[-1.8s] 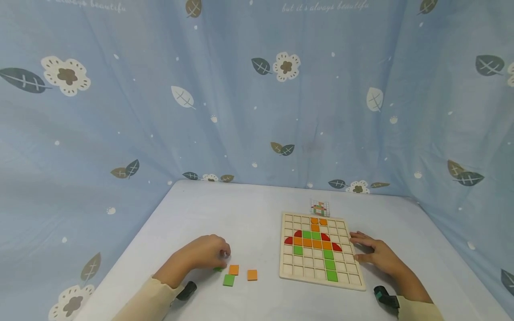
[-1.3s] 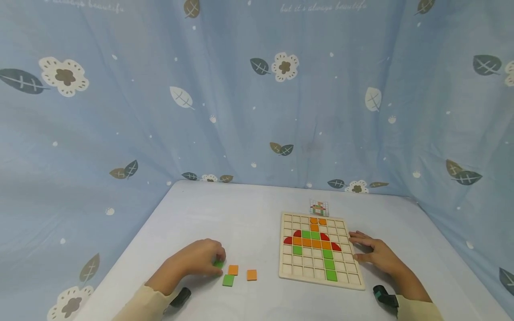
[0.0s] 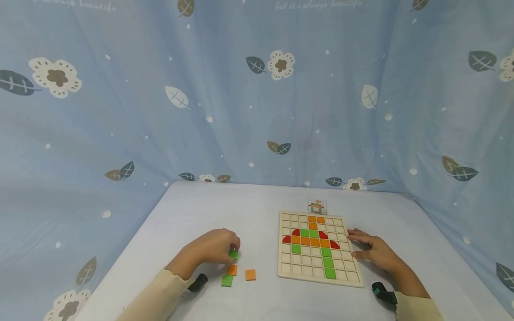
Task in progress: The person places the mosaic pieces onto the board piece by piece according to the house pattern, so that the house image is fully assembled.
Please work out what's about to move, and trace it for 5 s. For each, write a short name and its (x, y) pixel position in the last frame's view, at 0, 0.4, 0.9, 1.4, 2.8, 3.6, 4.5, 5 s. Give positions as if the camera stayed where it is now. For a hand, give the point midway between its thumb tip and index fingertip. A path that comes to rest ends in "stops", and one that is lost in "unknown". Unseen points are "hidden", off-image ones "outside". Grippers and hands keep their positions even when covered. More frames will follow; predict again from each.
green square tile: (234, 255) (251, 252) (268, 252) (286, 255) (298, 257) stops
left hand: (231, 261) (250, 258) (267, 258) (285, 260) (296, 262) (296, 262) (295, 263) (288, 262)

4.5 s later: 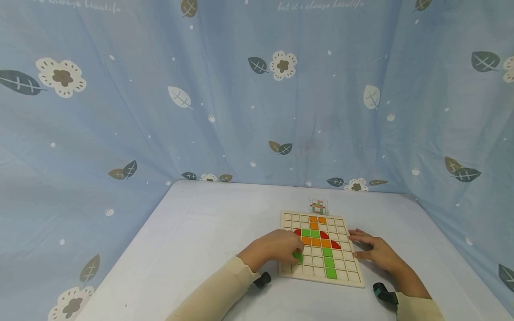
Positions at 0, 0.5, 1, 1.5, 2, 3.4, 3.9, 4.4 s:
green square tile: hidden hidden hidden (228, 281) (228, 281) (233, 270) (234, 270) (241, 271)
left hand: (296, 262) (289, 261) (274, 260) (255, 264) (239, 276) (230, 274) (228, 276) (236, 275)

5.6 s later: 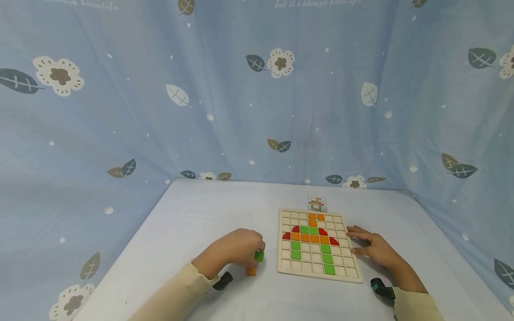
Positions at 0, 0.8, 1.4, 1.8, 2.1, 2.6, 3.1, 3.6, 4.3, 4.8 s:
green square tile: (259, 256) (282, 260) (294, 263) (297, 264) stops
left hand: (255, 264) (278, 267) (291, 269) (294, 271) (294, 271) (296, 270) (294, 270) (288, 269) (260, 273) (252, 272)

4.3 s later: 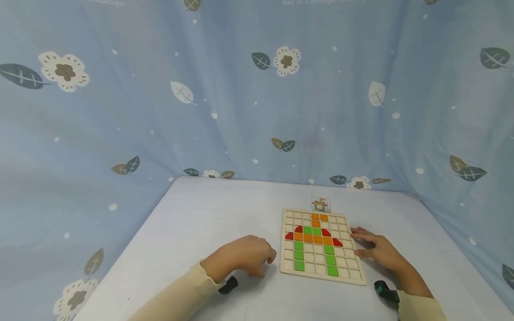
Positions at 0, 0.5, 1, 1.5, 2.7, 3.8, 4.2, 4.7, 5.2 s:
orange square tile: (255, 269) (255, 269) (254, 268) (255, 268) (273, 261) (303, 256) (313, 260) (320, 264) (322, 265)
left hand: (262, 272) (254, 271) (251, 275) (252, 274) (272, 266) (302, 261) (312, 266) (322, 271) (323, 273)

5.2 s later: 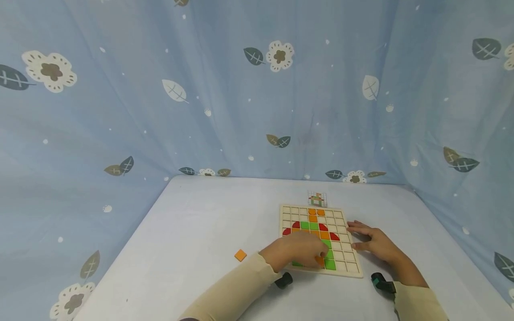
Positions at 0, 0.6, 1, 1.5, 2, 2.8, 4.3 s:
left hand: (321, 268) (319, 270) (318, 270) (309, 263) (294, 258) (269, 257) (230, 256)

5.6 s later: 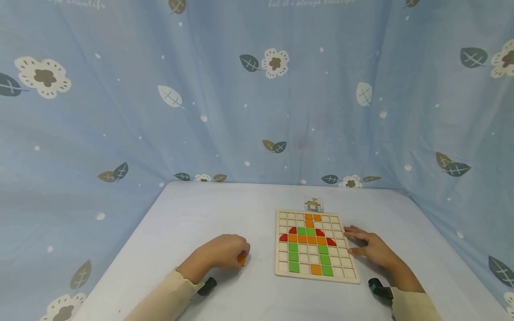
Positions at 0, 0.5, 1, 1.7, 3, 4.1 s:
orange square tile: (242, 259) (254, 258) (266, 259) (286, 258) (307, 266) (308, 267)
left hand: (237, 263) (251, 262) (264, 264) (284, 264) (305, 270) (305, 272)

